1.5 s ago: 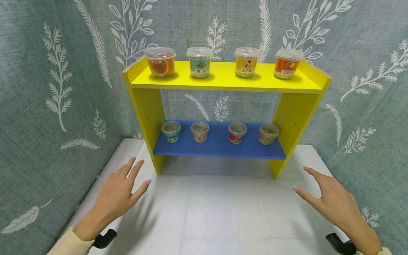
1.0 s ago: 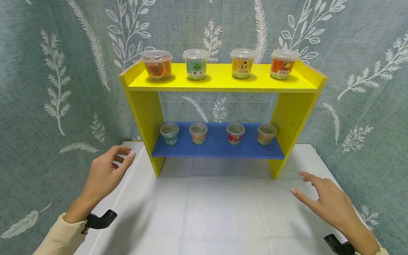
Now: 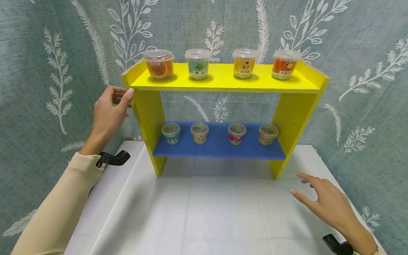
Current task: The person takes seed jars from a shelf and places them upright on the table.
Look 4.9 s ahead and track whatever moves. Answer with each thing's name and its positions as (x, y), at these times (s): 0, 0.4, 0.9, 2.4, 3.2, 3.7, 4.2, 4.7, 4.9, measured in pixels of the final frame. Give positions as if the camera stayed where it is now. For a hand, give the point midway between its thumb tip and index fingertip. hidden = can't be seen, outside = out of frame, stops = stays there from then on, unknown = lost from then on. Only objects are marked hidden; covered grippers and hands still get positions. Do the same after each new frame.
left hand: (126, 93) (128, 85) stops
right hand: (288, 183) (289, 179) (296, 159) (313, 80) (296, 54) (288, 50) (282, 54) stops

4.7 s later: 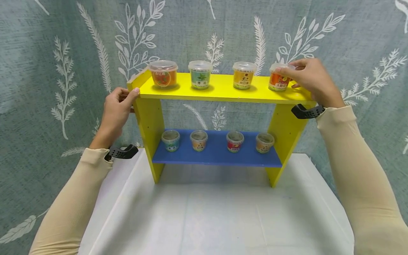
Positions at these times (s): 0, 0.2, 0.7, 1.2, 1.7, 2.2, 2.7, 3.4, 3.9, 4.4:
seed jar with red label: (280, 77) (283, 77) (287, 74) (293, 79) (296, 89) (301, 101) (301, 118) (289, 142) (279, 157) (275, 170)
right hand: (277, 68) (279, 67) (285, 66) (290, 71) (293, 82) (298, 96) (300, 114) (287, 137) (276, 154) (271, 166)

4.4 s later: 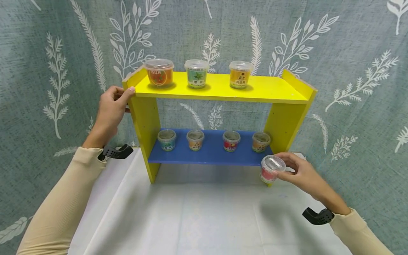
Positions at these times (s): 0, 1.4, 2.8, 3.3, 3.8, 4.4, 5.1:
seed jar with red label: (272, 169) (263, 194) (263, 198) stops
right hand: (268, 165) (259, 190) (259, 193) (267, 182) (272, 170) (273, 155) (272, 138)

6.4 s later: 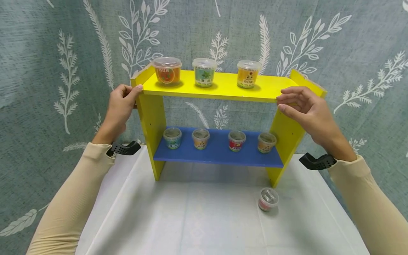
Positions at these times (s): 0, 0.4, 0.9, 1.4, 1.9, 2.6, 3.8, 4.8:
seed jar with yellow sunflower label: (248, 74) (248, 74) (248, 74) (248, 74) (249, 74) (248, 74) (258, 77) (259, 89)
right hand: (276, 101) (269, 91) (263, 75) (257, 70) (249, 64) (243, 65) (254, 69) (257, 83)

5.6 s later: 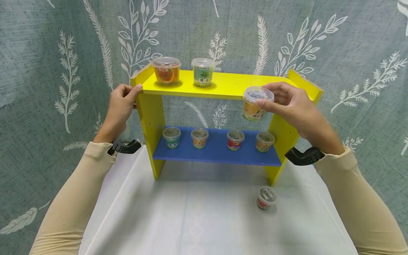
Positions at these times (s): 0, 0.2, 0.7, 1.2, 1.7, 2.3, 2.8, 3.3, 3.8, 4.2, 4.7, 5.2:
seed jar with yellow sunflower label: (256, 103) (254, 107) (251, 118) (250, 132) (249, 145) (248, 155) (244, 169) (245, 179) (245, 182) (242, 186) (240, 191) (238, 195)
right hand: (254, 96) (253, 100) (249, 111) (247, 127) (245, 141) (245, 152) (242, 165) (241, 175) (241, 179) (238, 182) (235, 187) (232, 190)

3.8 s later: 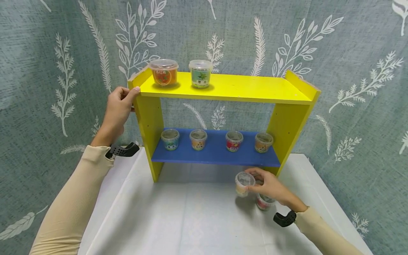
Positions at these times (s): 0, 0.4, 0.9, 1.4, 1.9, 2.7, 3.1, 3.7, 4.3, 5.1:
seed jar with yellow sunflower label: (244, 183) (241, 188) (239, 192) (237, 196) stops
right hand: (240, 180) (237, 183) (234, 189) (231, 192) (232, 192) (234, 187) (239, 176) (241, 160) (237, 147) (224, 125)

